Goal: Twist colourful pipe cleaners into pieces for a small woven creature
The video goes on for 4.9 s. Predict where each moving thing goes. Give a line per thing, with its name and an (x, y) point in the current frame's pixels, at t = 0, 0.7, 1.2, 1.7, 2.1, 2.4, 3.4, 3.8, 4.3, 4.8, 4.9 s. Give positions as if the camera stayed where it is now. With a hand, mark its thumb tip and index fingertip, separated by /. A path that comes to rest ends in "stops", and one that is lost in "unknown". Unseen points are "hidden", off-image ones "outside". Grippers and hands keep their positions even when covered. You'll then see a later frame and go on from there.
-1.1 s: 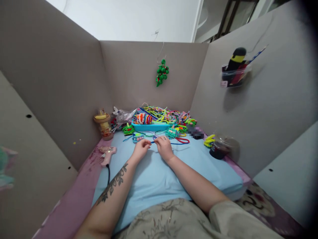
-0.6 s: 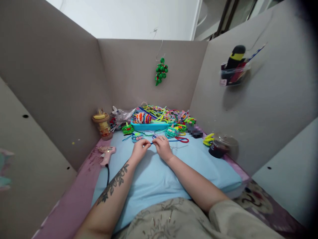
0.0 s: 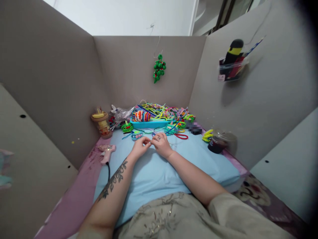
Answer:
blue pipe cleaner: (165, 133) (160, 135) (169, 150) (171, 150) (168, 142) (168, 142) (152, 128) (140, 134) (138, 124) (160, 155) (152, 139)
left hand: (150, 145)/(151, 142) (149, 142)/(148, 143) (148, 139)/(146, 140) (149, 139)/(148, 139) (149, 140)/(148, 142) (149, 140)/(149, 142) (152, 142)/(150, 140) (149, 138)/(147, 138) (151, 139)/(149, 139) (148, 143)/(149, 142) (150, 142)/(149, 140)

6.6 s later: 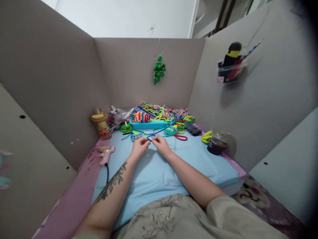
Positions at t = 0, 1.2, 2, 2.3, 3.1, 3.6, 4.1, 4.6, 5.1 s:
blue pipe cleaner: (164, 128) (162, 132) (164, 131) (163, 134) (163, 136) (164, 138) (159, 137) (158, 134) (165, 131)
left hand: (151, 141)/(150, 143) (151, 145)/(149, 147) (151, 144)/(149, 147) (152, 144)/(150, 148) (153, 147)/(150, 149) (154, 149)/(150, 152) (153, 151)/(150, 153) (152, 148)/(150, 150) (152, 146)/(151, 148)
right hand: (152, 141)/(153, 142) (152, 140)/(152, 142) (152, 141)/(152, 142) (152, 141)/(153, 142) (152, 142)/(150, 141) (153, 146)/(151, 144) (153, 147)/(151, 147) (153, 142)/(153, 143) (153, 141)/(154, 141)

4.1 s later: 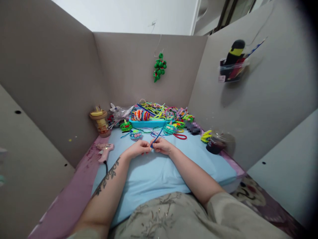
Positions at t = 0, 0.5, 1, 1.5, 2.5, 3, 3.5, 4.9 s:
blue pipe cleaner: (158, 135) (158, 133) (164, 129) (163, 128) (159, 126) (163, 130) (156, 164) (162, 130)
left hand: (152, 149)/(149, 152) (151, 146)/(149, 148) (152, 144)/(151, 146) (151, 143)/(150, 145) (152, 145)/(150, 144) (150, 144)/(148, 144) (148, 141)/(146, 140) (148, 142)/(148, 140)
right hand: (152, 146)/(151, 145) (153, 140)/(153, 141) (153, 139)/(153, 139) (152, 139)/(152, 139) (151, 140)/(151, 140) (151, 140)/(151, 141) (148, 144)/(146, 143) (150, 141)/(150, 141)

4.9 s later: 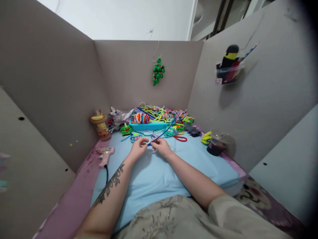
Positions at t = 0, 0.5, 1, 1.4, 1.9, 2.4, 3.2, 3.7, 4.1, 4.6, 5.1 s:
blue pipe cleaner: (162, 133) (160, 136) (163, 144) (157, 159) (160, 153) (163, 142) (164, 138) (160, 135) (158, 138) (156, 150) (153, 157)

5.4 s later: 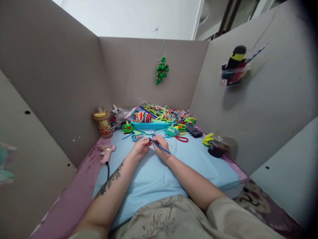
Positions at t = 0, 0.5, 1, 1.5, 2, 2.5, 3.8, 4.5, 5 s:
blue pipe cleaner: (160, 147) (159, 140) (158, 140) (158, 139) (152, 135) (156, 137) (154, 134) (160, 142) (156, 149)
left hand: (150, 140)/(149, 141) (152, 144)/(149, 145) (153, 146)/(152, 146) (154, 148)/(152, 148) (152, 143)/(149, 142) (150, 143)/(151, 142) (152, 144)/(152, 146) (151, 143)/(149, 144) (151, 142)/(149, 142)

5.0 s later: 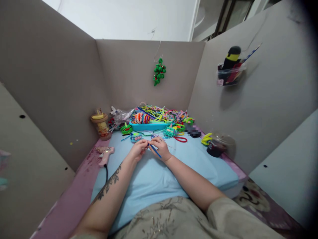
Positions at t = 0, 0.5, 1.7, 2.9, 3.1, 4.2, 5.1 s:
blue pipe cleaner: (155, 150) (156, 145) (155, 141) (152, 146) (153, 144) (152, 140) (150, 140)

